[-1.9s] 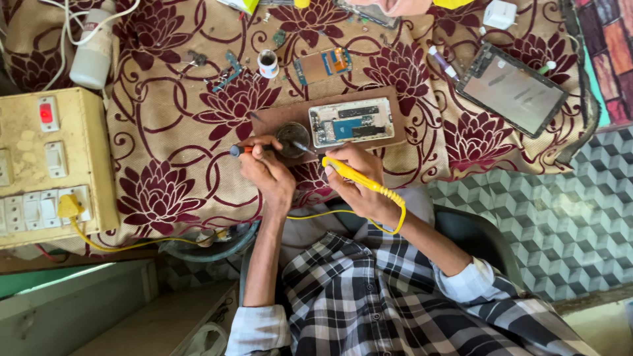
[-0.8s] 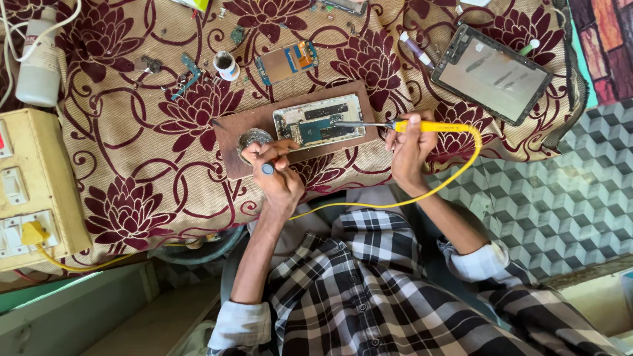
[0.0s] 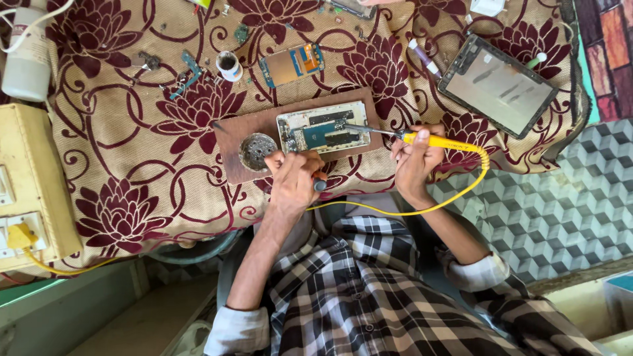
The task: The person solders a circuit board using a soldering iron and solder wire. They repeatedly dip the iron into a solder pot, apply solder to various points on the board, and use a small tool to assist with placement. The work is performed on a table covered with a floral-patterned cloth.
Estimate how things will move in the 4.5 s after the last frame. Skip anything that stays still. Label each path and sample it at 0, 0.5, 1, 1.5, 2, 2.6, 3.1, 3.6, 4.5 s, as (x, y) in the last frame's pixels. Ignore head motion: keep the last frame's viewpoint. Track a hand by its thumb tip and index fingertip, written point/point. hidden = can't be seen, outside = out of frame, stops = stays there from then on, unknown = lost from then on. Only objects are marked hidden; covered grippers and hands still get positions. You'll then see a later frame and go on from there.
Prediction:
yellow soldering iron: (415, 138) (411, 136) (408, 135) (409, 127) (414, 131) (409, 129) (417, 126) (408, 130) (410, 130)
small orange screwdriver with grey cap: (316, 182) (311, 182) (309, 179) (308, 178) (308, 171) (310, 173) (310, 170) (326, 180) (313, 175)
left hand: (321, 168)/(315, 165) (318, 168)/(313, 166) (315, 169)/(313, 164) (310, 169)/(311, 167) (304, 166)/(309, 163) (309, 172)/(314, 163) (307, 172)/(314, 161) (319, 182)/(327, 165) (313, 169)/(318, 167)
right hand: (425, 131)/(416, 132) (416, 128)/(412, 133) (413, 126)/(408, 135) (414, 118)/(403, 138) (424, 122)/(412, 137) (413, 120)/(405, 133) (425, 118)/(413, 134) (412, 120)/(404, 134) (417, 123)/(406, 134)

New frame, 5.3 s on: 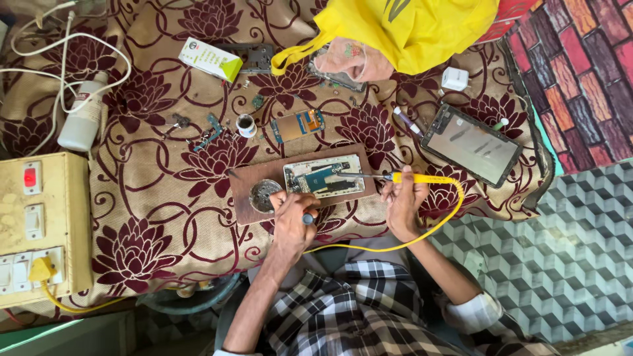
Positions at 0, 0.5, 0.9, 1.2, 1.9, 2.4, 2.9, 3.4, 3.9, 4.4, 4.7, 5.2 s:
yellow soldering iron: (400, 177) (392, 174) (390, 176) (391, 175) (384, 184) (379, 187) (386, 185) (390, 184) (394, 176) (398, 170) (400, 166) (403, 167)
small orange screwdriver with grey cap: (308, 215) (302, 214) (306, 213) (304, 211) (287, 207) (295, 211) (293, 223) (289, 205) (295, 202) (293, 164) (301, 167) (307, 189)
left hand: (307, 207)/(311, 201) (308, 200)/(309, 202) (310, 200)/(311, 203) (307, 199)/(308, 202) (286, 198)/(295, 201) (299, 198)/(300, 201) (300, 204)/(302, 205) (290, 199)/(294, 196) (296, 188)/(301, 189) (307, 170)/(289, 166) (315, 185)/(296, 167) (313, 198)/(301, 188)
right hand: (407, 168)/(398, 178) (398, 167)/(388, 177) (393, 168)/(387, 179) (398, 167)/(390, 177) (391, 177)/(381, 181) (384, 180)/(377, 184) (391, 177)/(385, 180) (399, 177)/(390, 180) (407, 172)/(393, 169) (413, 165)/(398, 162) stops

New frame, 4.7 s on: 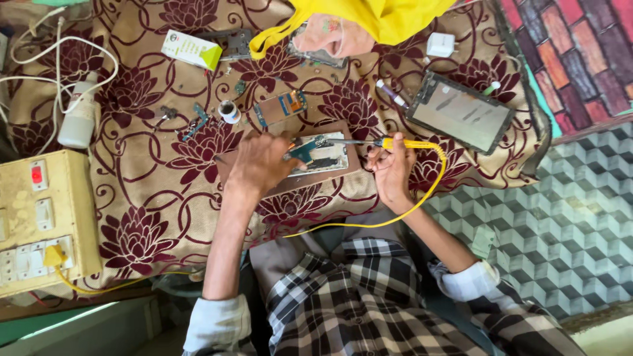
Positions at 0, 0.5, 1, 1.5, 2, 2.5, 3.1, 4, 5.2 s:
yellow soldering iron: (390, 143) (391, 144) (392, 144) (391, 144) (388, 145) (382, 147) (379, 148) (396, 143) (398, 154)
small orange screwdriver with grey cap: (289, 148) (295, 169) (296, 165) (289, 154) (284, 153) (258, 149) (270, 173) (292, 184) (297, 195)
left hand: (302, 165)/(285, 148) (300, 177)/(289, 168) (293, 173)/(288, 157) (289, 172)/(280, 158) (291, 162)/(273, 149) (261, 151)/(266, 137) (272, 170)/(277, 168) (294, 190)/(298, 173) (300, 187)/(301, 174)
right hand: (401, 139)/(388, 139) (403, 138)/(388, 136) (404, 137)/(392, 145) (403, 137)/(393, 145) (397, 139)/(385, 138) (391, 141)/(380, 141) (391, 148)/(380, 144) (406, 139)/(394, 137) (404, 145)/(402, 155)

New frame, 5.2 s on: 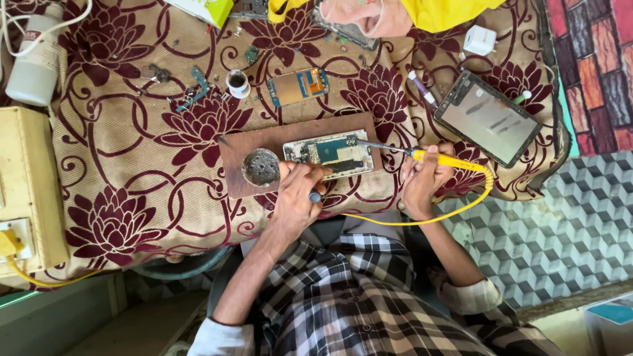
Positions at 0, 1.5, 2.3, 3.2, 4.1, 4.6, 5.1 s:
yellow soldering iron: (423, 155) (422, 128) (424, 142) (422, 143) (401, 167) (395, 168) (394, 168)
small orange screwdriver with grey cap: (315, 193) (319, 192) (322, 192) (312, 190) (305, 182) (313, 190) (310, 188)
left hand: (316, 184)/(324, 171) (311, 194)/(328, 168) (313, 188)/(328, 167) (311, 184)/(323, 164) (303, 181)/(318, 162) (311, 189)/(325, 165) (310, 190)/(323, 164)
right hand: (433, 147)/(427, 156) (421, 115)/(420, 132) (432, 133)/(428, 140) (429, 132)/(426, 140) (412, 158)/(406, 160) (404, 162)/(400, 162) (399, 162)/(398, 165)

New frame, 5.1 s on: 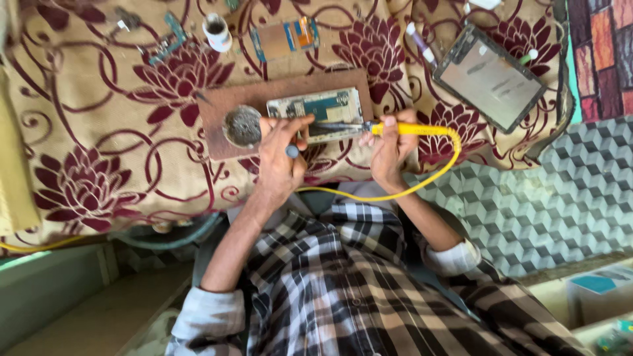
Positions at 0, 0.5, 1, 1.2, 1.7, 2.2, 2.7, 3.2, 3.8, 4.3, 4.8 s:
yellow soldering iron: (384, 129) (393, 124) (403, 121) (402, 126) (396, 128) (397, 130) (396, 129) (394, 128) (407, 118) (417, 110) (411, 133)
small orange screwdriver with grey cap: (294, 146) (292, 153) (294, 150) (294, 155) (294, 154) (294, 156) (294, 155) (295, 155) (298, 156) (302, 158) (370, 193)
left hand: (294, 149)/(308, 119) (294, 153)/(308, 123) (294, 153)/(308, 123) (295, 151)/(309, 125) (296, 150)/(309, 122) (294, 152)/(308, 124) (295, 151)/(309, 122) (297, 151)/(311, 121) (297, 150)/(312, 121) (299, 159)/(309, 137) (383, 226)/(372, 233)
right hand: (390, 122)/(388, 125) (400, 113)/(396, 121) (419, 113)/(410, 118) (415, 115)/(405, 124) (407, 118)/(401, 125) (409, 119)/(402, 128) (410, 118)/(400, 127) (403, 117)/(399, 127) (427, 112)/(411, 113) (442, 105)/(418, 107) (426, 123)/(418, 125)

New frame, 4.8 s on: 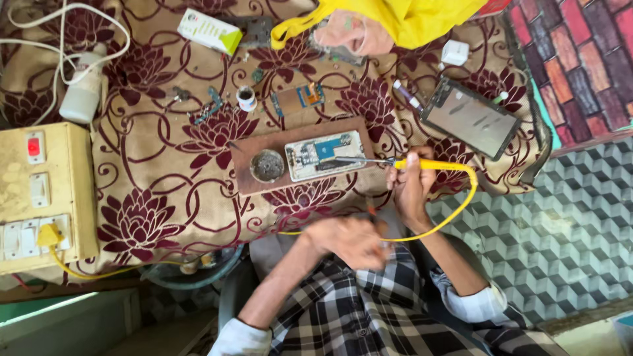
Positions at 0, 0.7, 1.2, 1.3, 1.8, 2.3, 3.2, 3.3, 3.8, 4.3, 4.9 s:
yellow soldering iron: (405, 163) (311, 194) (306, 186) (304, 188) (306, 187) (304, 191) (318, 190) (316, 189) (304, 192) (311, 173) (322, 187)
small orange screwdriver with grey cap: (373, 214) (431, 329) (454, 355) (453, 352) (422, 315) (217, 229) (226, 217) (230, 218) (239, 216) (243, 218) (219, 217)
round metal solder tin: (267, 166) (267, 166) (267, 166) (267, 166) (267, 166) (267, 166) (267, 166) (267, 166) (270, 170) (269, 164) (266, 181)
left hand: (387, 243)/(378, 249) (416, 334)/(407, 331) (425, 351)/(407, 351) (426, 349)/(406, 348) (408, 342)/(396, 336) (219, 225)/(226, 210) (228, 220)/(235, 210) (227, 217)/(238, 207) (245, 207)/(253, 208) (248, 209)/(257, 215) (218, 217)/(231, 208)
right hand: (415, 154)/(410, 156) (300, 195)/(305, 183) (298, 186)/(304, 178) (296, 188)/(302, 179) (296, 187)/(302, 178) (293, 192)/(299, 183) (310, 188)/(317, 180) (308, 187)/(315, 180) (293, 191)/(301, 185) (301, 173)/(310, 167) (313, 186)/(320, 181)

